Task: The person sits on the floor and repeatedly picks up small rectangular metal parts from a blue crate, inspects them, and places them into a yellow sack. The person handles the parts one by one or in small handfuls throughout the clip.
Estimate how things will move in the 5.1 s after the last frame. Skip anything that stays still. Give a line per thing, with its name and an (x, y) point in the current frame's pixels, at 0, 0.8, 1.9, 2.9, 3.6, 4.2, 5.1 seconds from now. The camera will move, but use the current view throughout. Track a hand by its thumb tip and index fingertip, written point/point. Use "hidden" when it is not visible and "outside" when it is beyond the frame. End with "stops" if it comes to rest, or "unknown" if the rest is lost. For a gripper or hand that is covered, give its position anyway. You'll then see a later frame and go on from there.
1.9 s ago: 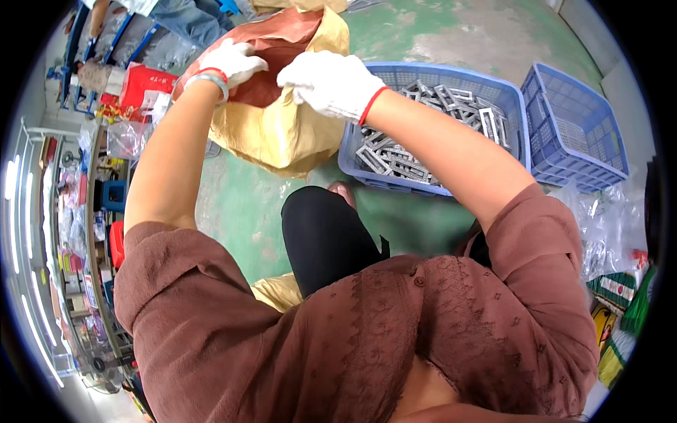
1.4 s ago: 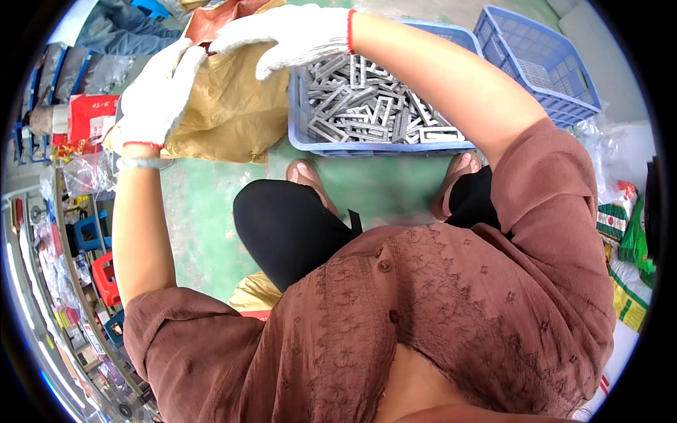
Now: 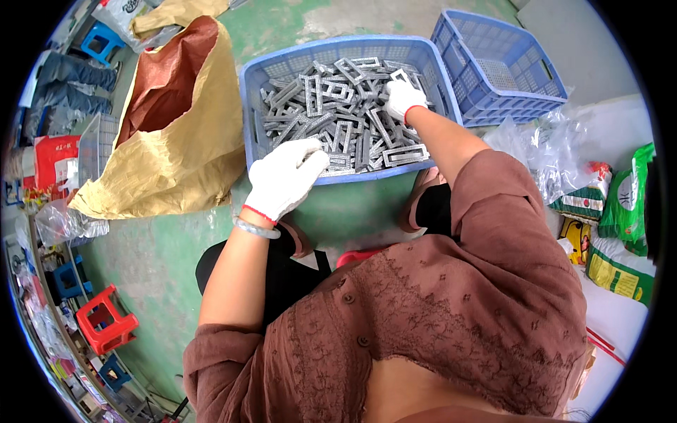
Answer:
rectangular metal frame: (400, 80) (375, 92) (343, 125) (335, 125) (317, 156) (310, 198) (317, 201)
rectangular metal frame: hidden (354, 63) (378, 82) (379, 90) (349, 100) (345, 139) (348, 123)
left hand: (322, 159)/(314, 158) (345, 136)/(343, 120) (312, 148)/(314, 117) (322, 146)/(282, 90) (284, 152)/(286, 105) (289, 112)/(311, 107) (315, 144)/(320, 103)
right hand: (391, 101)/(391, 97) (391, 71)/(379, 65) (408, 81)/(369, 89) (372, 108)/(364, 97) (371, 134)/(346, 102) (361, 172)/(347, 132) (381, 124)/(363, 77)

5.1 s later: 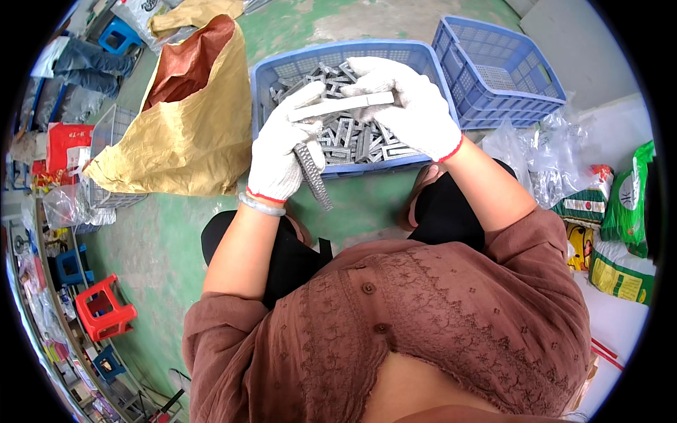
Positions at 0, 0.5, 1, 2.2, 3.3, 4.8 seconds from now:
rectangular metal frame: (312, 176) (307, 177) (315, 157) (174, 86) hidden hidden
rectangular metal frame: (341, 106) (339, 101) (320, 132) (188, 73) hidden hidden
left hand: (311, 122)/(317, 90) (280, 109)/(314, 87) (278, 103)/(296, 93) (178, 61)/(176, 53) (297, 131)/(289, 112) (309, 114)/(305, 102)
right hand: (371, 108)/(354, 66) (367, 104)/(353, 64) (324, 165)/(323, 109) (342, 92)/(346, 65) (330, 94)/(313, 87) (365, 139)/(347, 114)

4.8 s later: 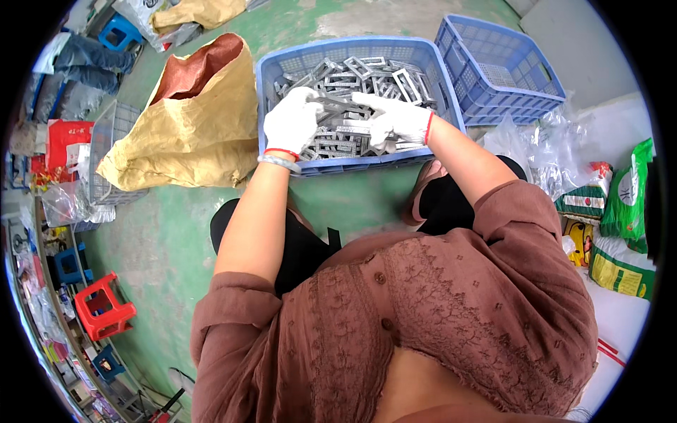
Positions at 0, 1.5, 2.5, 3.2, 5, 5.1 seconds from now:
rectangular metal frame: (335, 105) (336, 92) (312, 124) (298, 136) stops
rectangular metal frame: hidden hidden hidden (351, 106) (321, 126) (322, 125)
left hand: (316, 107)/(312, 95) (320, 103)/(298, 60) (287, 86)/(300, 88) (292, 95)/(303, 89) (280, 87)/(301, 92) (282, 85)/(300, 96)
right hand: (372, 132)/(353, 108) (379, 83)/(361, 69) (389, 130)/(398, 116) (376, 114)/(371, 117) (368, 99)/(357, 70) (374, 85)/(370, 63)

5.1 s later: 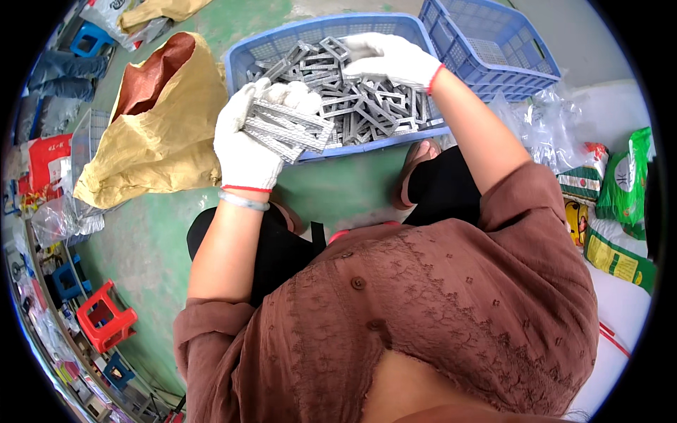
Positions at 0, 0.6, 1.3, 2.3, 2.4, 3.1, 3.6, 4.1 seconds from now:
rectangular metal frame: (272, 139) (277, 143) (287, 149) (285, 145) (284, 152) (277, 162) (220, 167) hidden
rectangular metal frame: (293, 123) (289, 139) (294, 144) (292, 141) (291, 148) (286, 158) (230, 157) hidden
rectangular metal frame: hidden hidden (328, 98) (322, 103) (310, 105) (505, 156) hidden hidden
large clear plastic bag: hidden hidden hidden hidden hidden (499, 137) (489, 125) (494, 124)
left hand: (244, 82)/(265, 92) (276, 100)/(278, 92) (276, 115)/(279, 77) (258, 111)/(268, 73) (256, 110)/(269, 73) (276, 123)/(280, 100) (197, 114)/(194, 80) (121, 63)/(115, 42)
right hand: (351, 70)/(345, 44) (370, 116)/(374, 107) (344, 108)/(337, 59) (355, 107)/(336, 80) (352, 104)/(337, 83) (513, 145)/(518, 151) (492, 129)/(494, 133) (496, 117)/(504, 108)

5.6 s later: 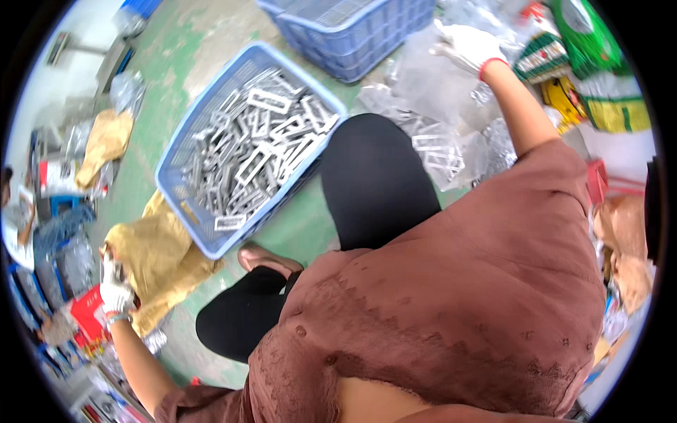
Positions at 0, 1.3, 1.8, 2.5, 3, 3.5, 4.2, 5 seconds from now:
yellow woven sack: (159, 264) (187, 262) stops
large clear plastic bag: (436, 76) (428, 57) stops
small clear plastic bag: (379, 100) (379, 100) (379, 100) (379, 100) (382, 95) (375, 99) (369, 95) (347, 98)
left hand: (132, 272)/(123, 252) (129, 263)/(119, 258) (127, 286)/(112, 276) (148, 268)/(133, 253) (165, 271)/(150, 257) (171, 266)/(155, 251) (187, 274)/(171, 262) (234, 233)/(220, 218)
right hand: (433, 53)/(443, 41) (302, 220)/(305, 211) (274, 161)/(280, 145) (382, 127)/(397, 113) (383, 112)/(383, 114) (380, 139)/(382, 131) (389, 85)/(392, 84) (354, 72)/(354, 65)

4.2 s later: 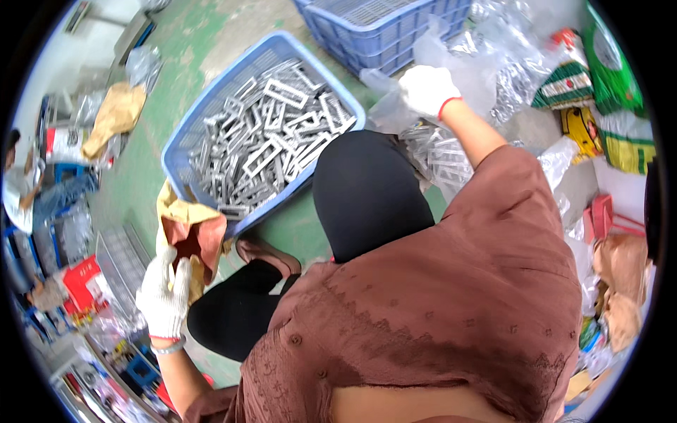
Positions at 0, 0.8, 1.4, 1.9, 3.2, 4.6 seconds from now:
small clear plastic bag: (389, 103) (370, 102) (329, 116) (329, 116) hidden hidden
rectangular metal frame: hidden hidden hidden hidden (254, 176) (245, 202)
left hand: (183, 265)/(169, 251) (234, 229)/(221, 213) (229, 219)/(217, 200) (233, 223)/(220, 205) (181, 197)/(177, 178) (183, 204)/(179, 186)
right hand: (410, 93)/(413, 92) (375, 76)/(377, 69) (321, 152)/(295, 126) (295, 156)/(311, 123) (206, 154)/(220, 151) (180, 145)/(201, 167)

